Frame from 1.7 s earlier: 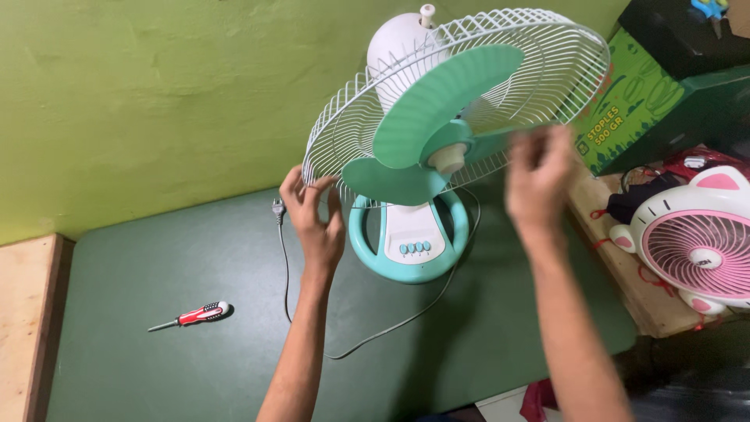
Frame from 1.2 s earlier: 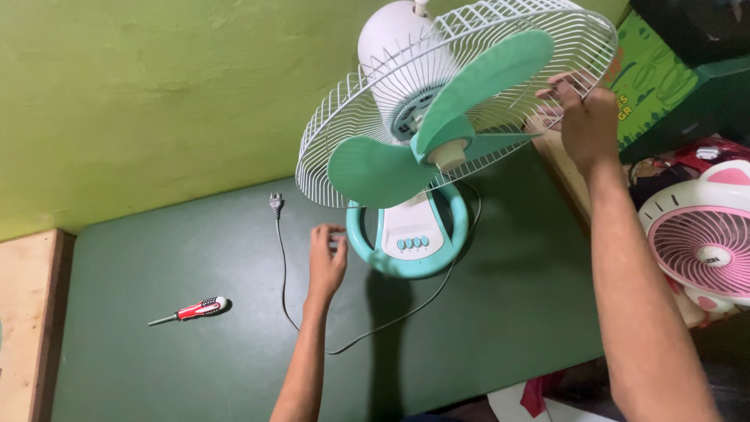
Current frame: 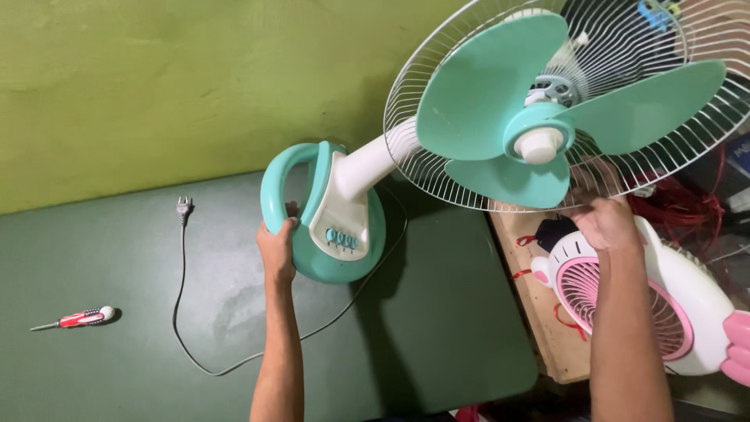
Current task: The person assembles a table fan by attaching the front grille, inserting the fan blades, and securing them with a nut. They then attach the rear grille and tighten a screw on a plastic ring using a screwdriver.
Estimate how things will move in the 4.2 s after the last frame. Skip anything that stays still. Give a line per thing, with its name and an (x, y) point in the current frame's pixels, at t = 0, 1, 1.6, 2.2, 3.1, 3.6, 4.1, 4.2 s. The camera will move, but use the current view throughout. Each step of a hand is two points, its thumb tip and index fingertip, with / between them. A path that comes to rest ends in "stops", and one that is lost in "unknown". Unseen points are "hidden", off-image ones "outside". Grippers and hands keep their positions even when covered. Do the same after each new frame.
teal and white table fan: (469, 135) (354, 185) (350, 187) (352, 185) (242, 230) stops
left hand: (294, 219)/(291, 206) (200, 250)/(191, 232) (201, 236)/(185, 222) (216, 223)/(189, 212) outside outside outside outside
right hand: (581, 194)/(589, 156) (442, 253)/(445, 228) (434, 255)/(425, 253) (429, 253)/(439, 255) (138, 358)/(134, 357) outside outside outside

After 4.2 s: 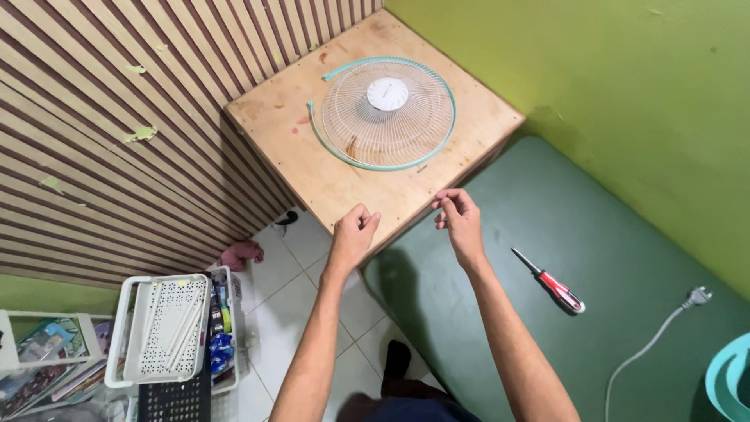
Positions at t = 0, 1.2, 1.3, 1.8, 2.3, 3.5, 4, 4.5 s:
teal plastic grille ring: (382, 114) (414, 142) (416, 147) (415, 169) (424, 141) (446, 119) stops
left hand: (377, 213)/(364, 225) (299, 73)/(293, 69) (305, 72)/(297, 71) (328, 71)/(328, 64) (331, 53)/(334, 52) (378, 37)/(378, 44) (386, 38)/(390, 46) (391, 55)/(396, 46)
right hand: (445, 198)/(438, 197) (318, 104)/(326, 105) (315, 102)/(322, 104) (320, 128)/(323, 126) (339, 72)/(341, 71) (415, 73)/(409, 66) (458, 135)/(459, 142) (418, 176)/(423, 183)

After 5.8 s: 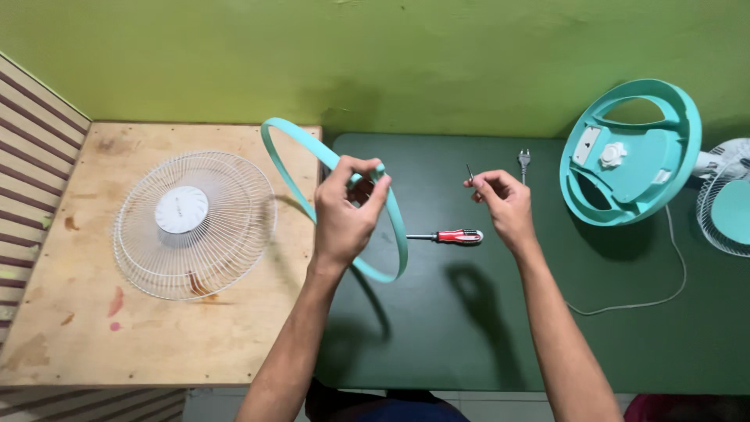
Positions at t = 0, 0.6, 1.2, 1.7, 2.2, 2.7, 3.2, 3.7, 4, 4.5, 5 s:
teal plastic grille ring: (335, 199) (419, 239) (428, 260) (419, 265) (420, 258) (430, 262) (429, 263) (428, 276) (425, 277) (420, 274) (414, 268)
small dark screw: (470, 173) (486, 212) (491, 199) (476, 192) (487, 198) (472, 209) (473, 209) (472, 211) (472, 213) (469, 210) (466, 205)
left hand: (387, 176)/(377, 166) (463, 212)/(457, 196) (479, 217)/(474, 206) (476, 213)/(472, 207) (449, 204)/(455, 187) (465, 214)/(475, 203) (466, 212)/(485, 199) (458, 213)/(452, 207) (457, 213)/(456, 205) (452, 198)/(451, 190) (461, 203)/(451, 196)
right hand: (478, 179)/(474, 181) (488, 219)/(490, 215) (491, 212)/(497, 208) (483, 203)/(466, 208) (498, 204)/(481, 213) (478, 213)/(465, 225) (480, 211)/(469, 223) (480, 211)/(464, 221) (477, 212)/(463, 221) (476, 210)/(460, 219) (471, 205)/(454, 214)

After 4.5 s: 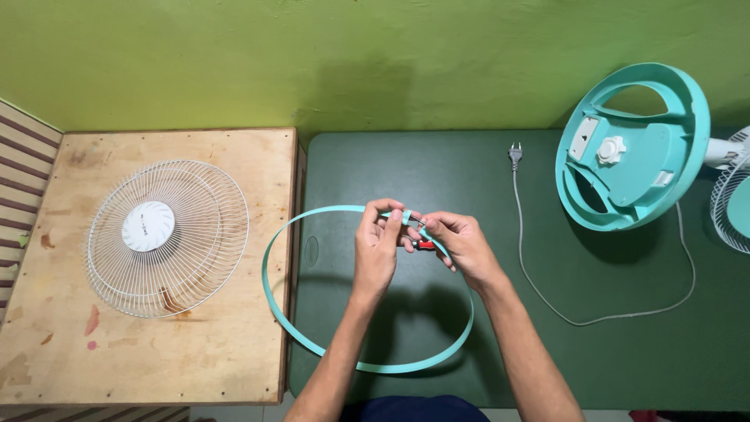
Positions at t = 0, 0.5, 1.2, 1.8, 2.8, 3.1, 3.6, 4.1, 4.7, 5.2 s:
screwdriver with flag-patterned handle: (427, 245) (427, 245) (427, 245) (463, 203) (454, 218) (459, 205) (445, 173) (458, 196) (454, 210) (464, 219)
teal plastic grille ring: (368, 288) (364, 282) (353, 277) (363, 277) (359, 284) (344, 274) (355, 254) (363, 270) (361, 284) (362, 291)
small dark screw: (416, 220) (413, 216) (385, 207) (383, 204) (388, 206) (381, 199) (364, 176) (381, 196) (376, 207) (387, 218)
left hand: (398, 209)/(401, 199) (409, 213)/(401, 205) (380, 200)/(371, 196) (376, 198)/(367, 195) (379, 199)/(370, 196) (374, 193)/(365, 191) (355, 175)/(346, 176) (373, 198)/(362, 195) (369, 212)/(358, 204) (379, 218)/(365, 215)
right hand: (427, 219)/(416, 227) (424, 213)/(412, 221) (442, 236)/(443, 217) (473, 221)/(474, 207) (467, 235)/(465, 212) (477, 217)/(502, 193) (512, 166)/(498, 153) (518, 200)/(510, 176) (513, 212)/(503, 192) (531, 218)/(524, 199)

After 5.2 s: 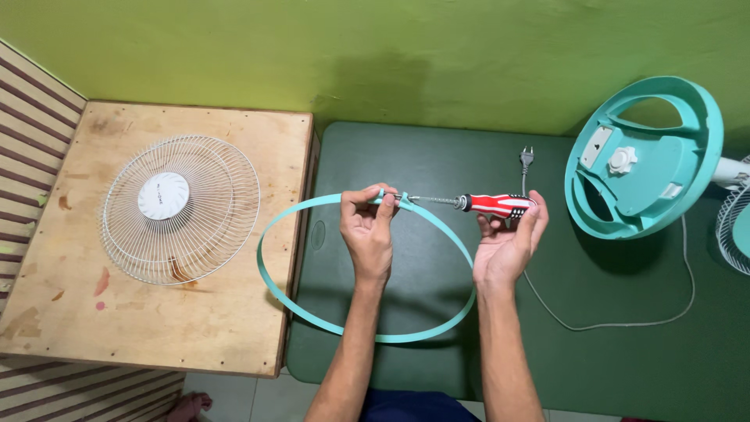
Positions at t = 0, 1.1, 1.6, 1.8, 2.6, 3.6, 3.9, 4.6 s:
screwdriver with flag-patterned handle: (475, 203) (423, 211) (418, 205) stops
teal plastic grille ring: (368, 266) (310, 269) (311, 269) (307, 270) (304, 271) (309, 273) (308, 275) (305, 267)
small dark screw: (398, 197) (342, 196) (338, 192) (338, 194) (337, 195) (340, 199) (336, 200) (337, 192)
left hand: (391, 197)/(377, 192) (333, 199)/(319, 194) (330, 195)/(317, 193) (330, 197)/(318, 194) (331, 198)/(319, 194) (330, 200)/(318, 197) (327, 201)/(316, 196) (325, 198)/(316, 191)
right hand: (538, 211)/(533, 192) (481, 221)/(479, 206) (479, 216)/(477, 198) (482, 223)/(480, 201) (472, 218)/(477, 202) (477, 216)/(473, 200) (479, 211)/(475, 197) (463, 219)/(471, 196)

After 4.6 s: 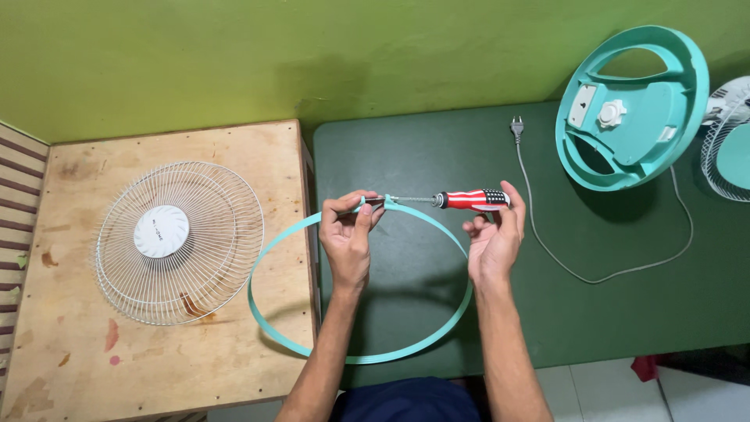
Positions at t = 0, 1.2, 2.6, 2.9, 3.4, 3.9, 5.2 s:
screwdriver with flag-patterned handle: (455, 200) (457, 205) (555, 191) (590, 177) (594, 173) (592, 171) (548, 183)
teal plastic grille ring: (361, 281) (364, 284) (477, 275) (516, 268) (553, 265) (565, 266) (485, 273)
small dark screw: (379, 199) (381, 204) (488, 200) (526, 190) (570, 183) (589, 185) (494, 195)
left hand: (367, 207)/(357, 202) (370, 212)/(361, 208) (477, 206)/(466, 203) (515, 199)/(506, 197) (564, 192)/(524, 170) (581, 197)/(558, 173) (483, 201)/(473, 190)
right hand: (504, 203)/(505, 179) (522, 201)/(506, 183) (633, 182)/(609, 161) (669, 166)/(648, 143) (667, 159)/(644, 144) (655, 158)/(635, 143) (622, 175)/(604, 155)

